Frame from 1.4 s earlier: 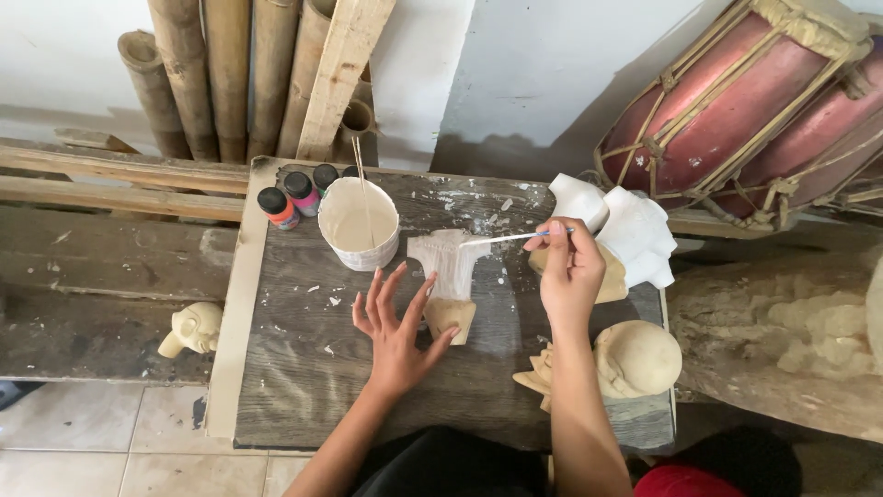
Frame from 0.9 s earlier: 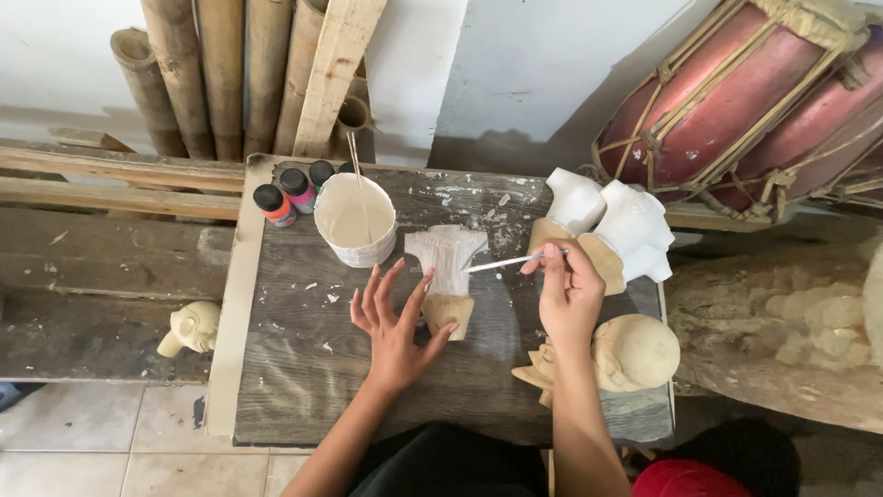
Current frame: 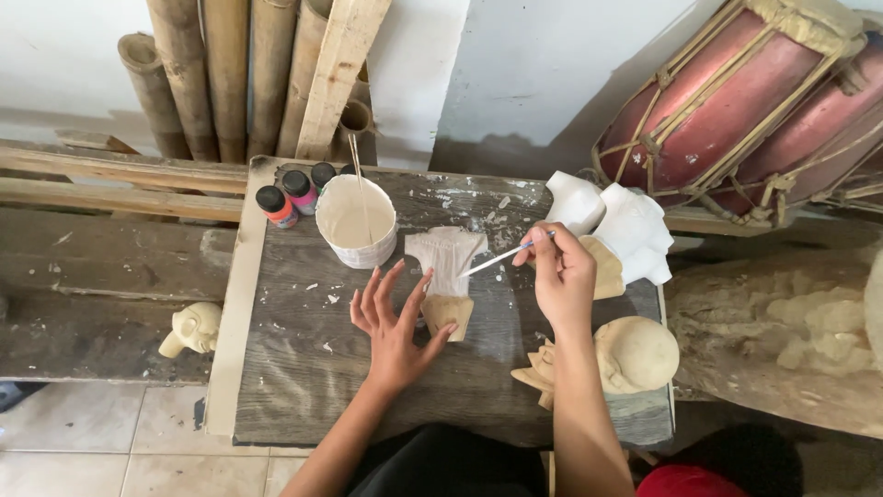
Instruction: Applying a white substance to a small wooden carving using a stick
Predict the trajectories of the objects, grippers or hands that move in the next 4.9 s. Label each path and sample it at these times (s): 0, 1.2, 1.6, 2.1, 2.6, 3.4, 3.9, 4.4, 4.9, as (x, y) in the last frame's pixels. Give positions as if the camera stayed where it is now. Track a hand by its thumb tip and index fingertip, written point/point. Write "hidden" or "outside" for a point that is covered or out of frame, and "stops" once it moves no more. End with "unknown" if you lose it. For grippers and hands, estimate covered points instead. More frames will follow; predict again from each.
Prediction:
thin white stick brush: (508, 254) (501, 250) (501, 240) (495, 240) (491, 239) (492, 251) (485, 245) (494, 234) (505, 249)

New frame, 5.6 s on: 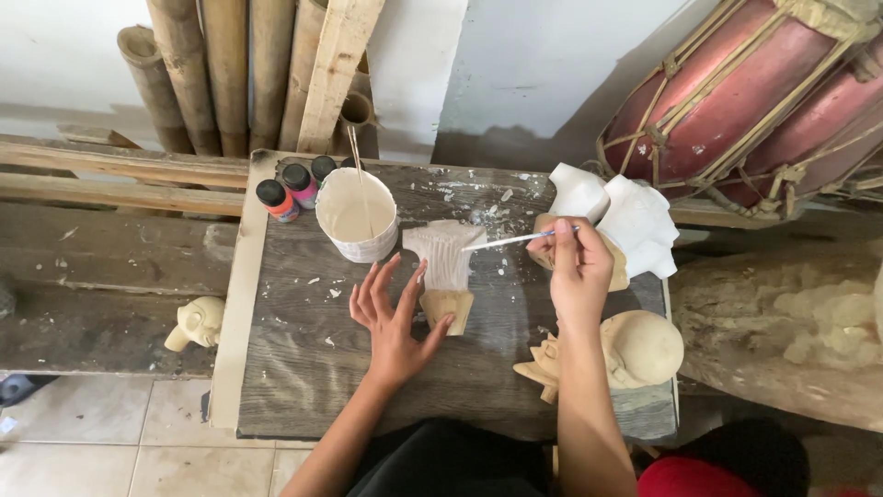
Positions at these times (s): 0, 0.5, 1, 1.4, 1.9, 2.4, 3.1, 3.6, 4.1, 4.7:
thin white stick brush: (519, 239) (513, 258) (511, 252) (511, 250) (514, 246) (519, 226) (513, 235) (517, 226) (359, 204) (355, 210)
right hand: (563, 221)/(544, 233) (554, 228)/(536, 243) (549, 226)/(531, 243) (550, 224)/(531, 239) (554, 221)/(533, 236) (565, 208)/(544, 221) (555, 220)/(534, 230) (563, 213)/(542, 222) (353, 198)/(354, 205) (358, 201)/(355, 208)

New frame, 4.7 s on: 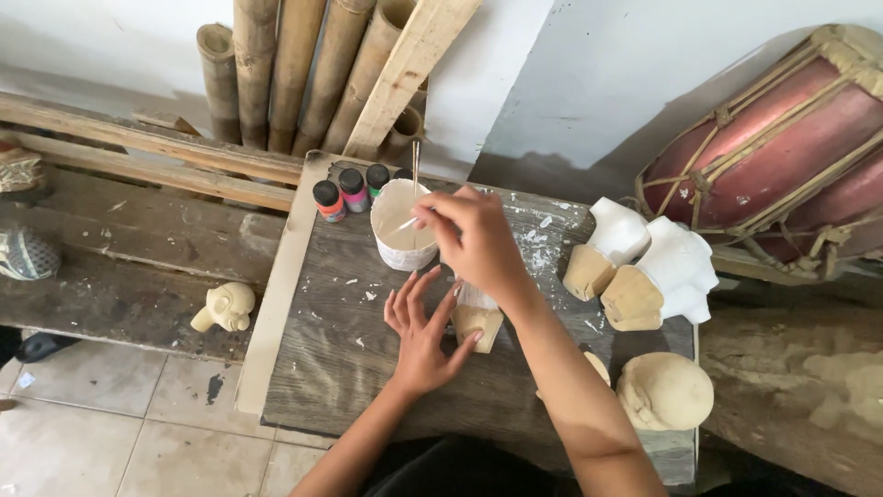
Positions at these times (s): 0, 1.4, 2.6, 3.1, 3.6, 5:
thin white stick brush: (414, 221) (565, 276) (562, 277) (558, 269) stops
right hand: (418, 212)/(414, 219) (607, 268)/(586, 274) (601, 268)/(580, 276) (597, 257)/(577, 265) (597, 241)/(576, 253) (588, 258)/(569, 265)

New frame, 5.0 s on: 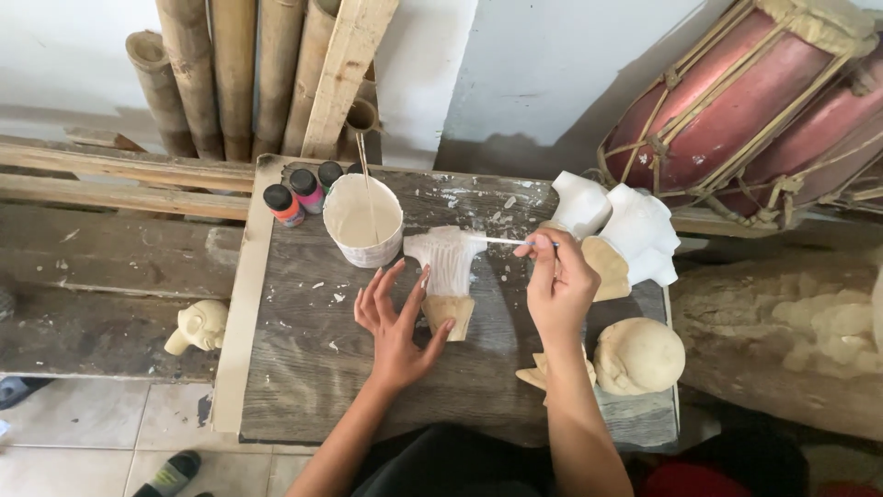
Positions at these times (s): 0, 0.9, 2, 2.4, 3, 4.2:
thin white stick brush: (513, 242) (510, 246) (504, 274) (500, 243) (495, 280) (490, 249)
right hand: (544, 233)/(527, 242) (544, 241)/(525, 248) (539, 267)/(520, 277) (536, 233)/(516, 241) (527, 274)/(509, 282) (524, 237)/(507, 247)

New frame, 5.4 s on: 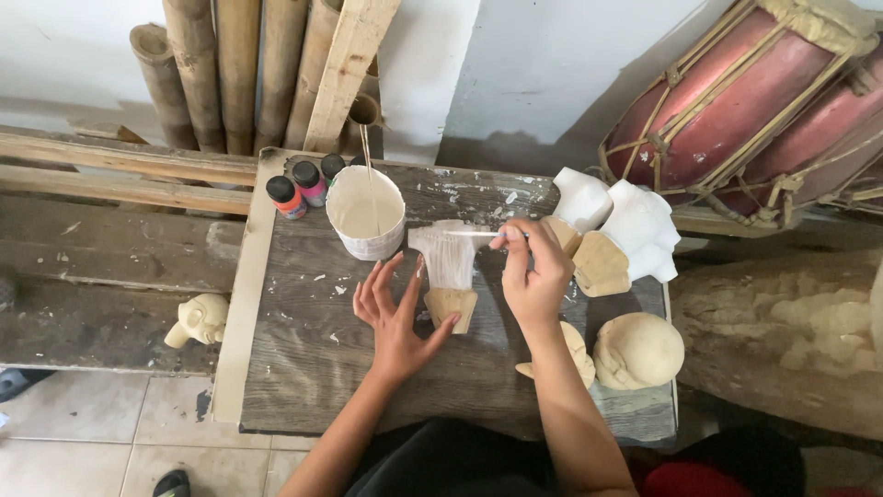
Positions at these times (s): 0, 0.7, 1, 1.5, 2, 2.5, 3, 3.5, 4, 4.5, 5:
thin white stick brush: (486, 233) (485, 234) (485, 248) (485, 258) (484, 250) (480, 254) (480, 246) (498, 263) (496, 241) (503, 255) (521, 245)
left hand: (461, 316)/(425, 269) (461, 316)/(424, 273) (462, 315)/(425, 270) (462, 316)/(426, 269) (462, 316)/(426, 272) (462, 315)/(426, 271) (461, 316)/(425, 267) (460, 317)/(418, 259) (460, 317)/(413, 257) stops
right hand: (516, 224)/(501, 232) (513, 222)/(497, 233) (512, 240)/(496, 250) (513, 247)/(497, 258) (514, 242)/(498, 251) (506, 245)/(491, 256) (502, 238)/(488, 251) (530, 254)/(511, 264) (524, 231)/(507, 243) (534, 244)/(518, 253) (559, 239)/(540, 246)

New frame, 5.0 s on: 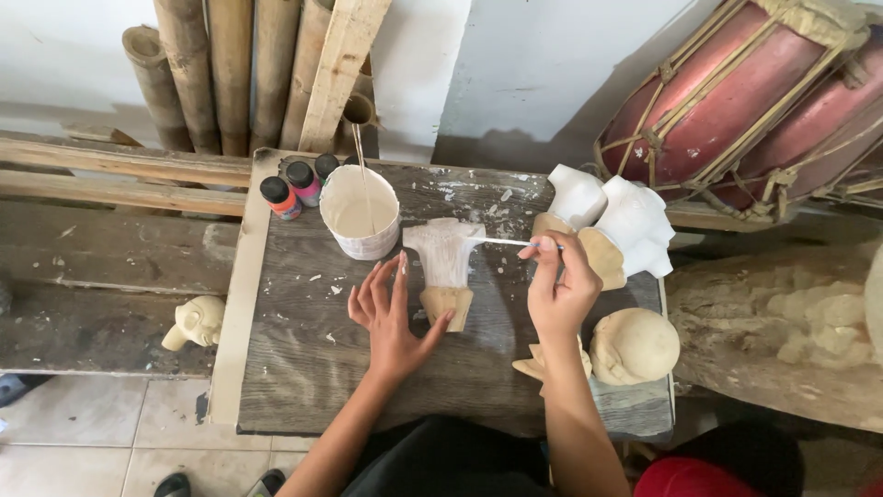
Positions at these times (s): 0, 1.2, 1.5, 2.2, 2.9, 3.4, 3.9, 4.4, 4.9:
thin white stick brush: (515, 242) (545, 248) (546, 246) (562, 245) (571, 243) (537, 250) (504, 267) (500, 283) (496, 299)
small wooden torso carving with white coating: (444, 272) (444, 270) (442, 270) (455, 272) (464, 267) (461, 273) (461, 280) stops
left hand: (454, 314)/(404, 256) (459, 327)/(431, 292) (456, 325)/(429, 291) (467, 336)/(430, 295) (469, 335)/(427, 286) (463, 339)/(422, 290) (455, 344)/(426, 296) stops
right hand: (552, 234)/(533, 242) (589, 251)/(568, 252) (591, 249)/(570, 251) (613, 250)/(591, 253) (628, 245)/(597, 249) (588, 246)/(561, 254) (542, 266)/(522, 273) (535, 272)/(516, 283) (528, 292)/(511, 302)

